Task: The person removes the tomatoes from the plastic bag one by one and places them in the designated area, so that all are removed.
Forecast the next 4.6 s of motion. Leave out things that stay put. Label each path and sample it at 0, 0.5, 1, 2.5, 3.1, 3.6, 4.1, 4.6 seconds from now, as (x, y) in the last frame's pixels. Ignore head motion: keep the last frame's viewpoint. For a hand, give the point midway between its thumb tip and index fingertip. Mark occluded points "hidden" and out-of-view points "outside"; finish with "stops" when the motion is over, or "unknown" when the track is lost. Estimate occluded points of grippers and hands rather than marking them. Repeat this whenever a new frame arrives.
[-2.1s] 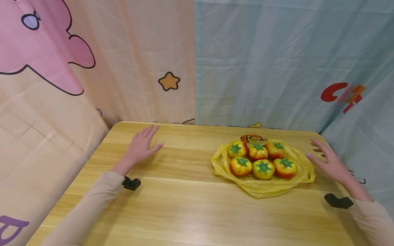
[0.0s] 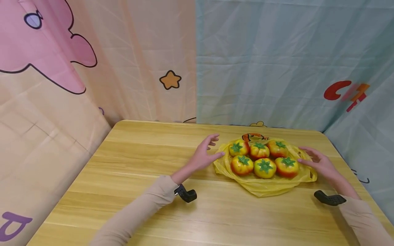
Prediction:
yellow-red tomato: (242, 165) (242, 165) (242, 165) (242, 164) (241, 164) (237, 160) (226, 152) (211, 144)
left hand: (221, 144) (232, 151) (239, 158) (241, 164) (240, 165) (236, 161) (224, 153) (210, 144)

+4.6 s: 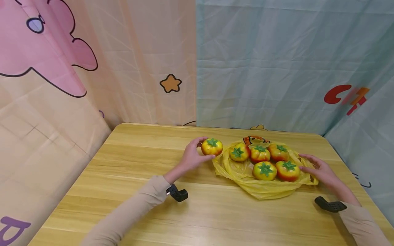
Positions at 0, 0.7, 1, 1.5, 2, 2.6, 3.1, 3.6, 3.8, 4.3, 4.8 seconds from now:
yellow-red tomato: (212, 147) (202, 142) (202, 143) (202, 144) stops
left hand: (210, 147) (201, 142) (200, 143) (200, 144) (200, 145) (202, 141) (218, 142) (234, 146) (237, 147) (238, 150) (238, 152)

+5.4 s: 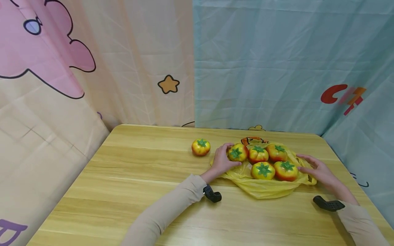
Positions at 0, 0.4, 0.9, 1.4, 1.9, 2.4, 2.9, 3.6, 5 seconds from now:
yellow-red tomato: (238, 152) (237, 152) (236, 150) (232, 148) (218, 146) (201, 144) (182, 146) stops
left hand: (237, 154) (236, 153) (236, 151) (230, 150) (217, 148) (199, 146) (180, 149) stops

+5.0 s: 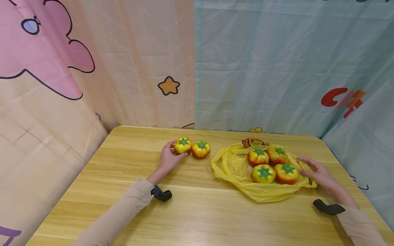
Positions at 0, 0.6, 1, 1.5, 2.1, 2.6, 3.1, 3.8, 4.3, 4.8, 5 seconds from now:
left hand: (179, 148) (178, 144) (193, 144) (210, 145) (229, 151) (237, 154) (242, 155) (253, 164) (258, 170) (261, 173) (262, 174)

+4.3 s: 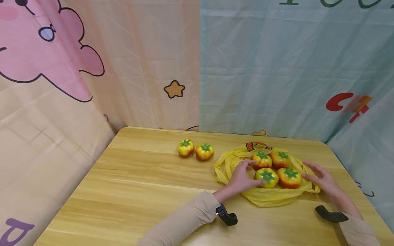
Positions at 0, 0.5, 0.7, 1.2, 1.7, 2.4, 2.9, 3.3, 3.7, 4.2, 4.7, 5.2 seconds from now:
yellow-green tomato: (267, 178) (267, 178) (267, 178) (267, 178) (266, 179) (262, 171) (250, 167) (238, 166) (223, 163) (205, 160) (187, 157) (173, 151)
left hand: (261, 173) (264, 177) (265, 178) (266, 179) (266, 180) (261, 172) (250, 169) (237, 168) (221, 164) (204, 162) (185, 159) (170, 153)

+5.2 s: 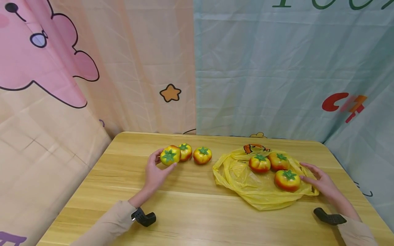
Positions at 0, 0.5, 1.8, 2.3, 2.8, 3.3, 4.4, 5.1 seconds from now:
left hand: (168, 158) (160, 154) (163, 152) (162, 152) (159, 148) (174, 145) (223, 146) (246, 148)

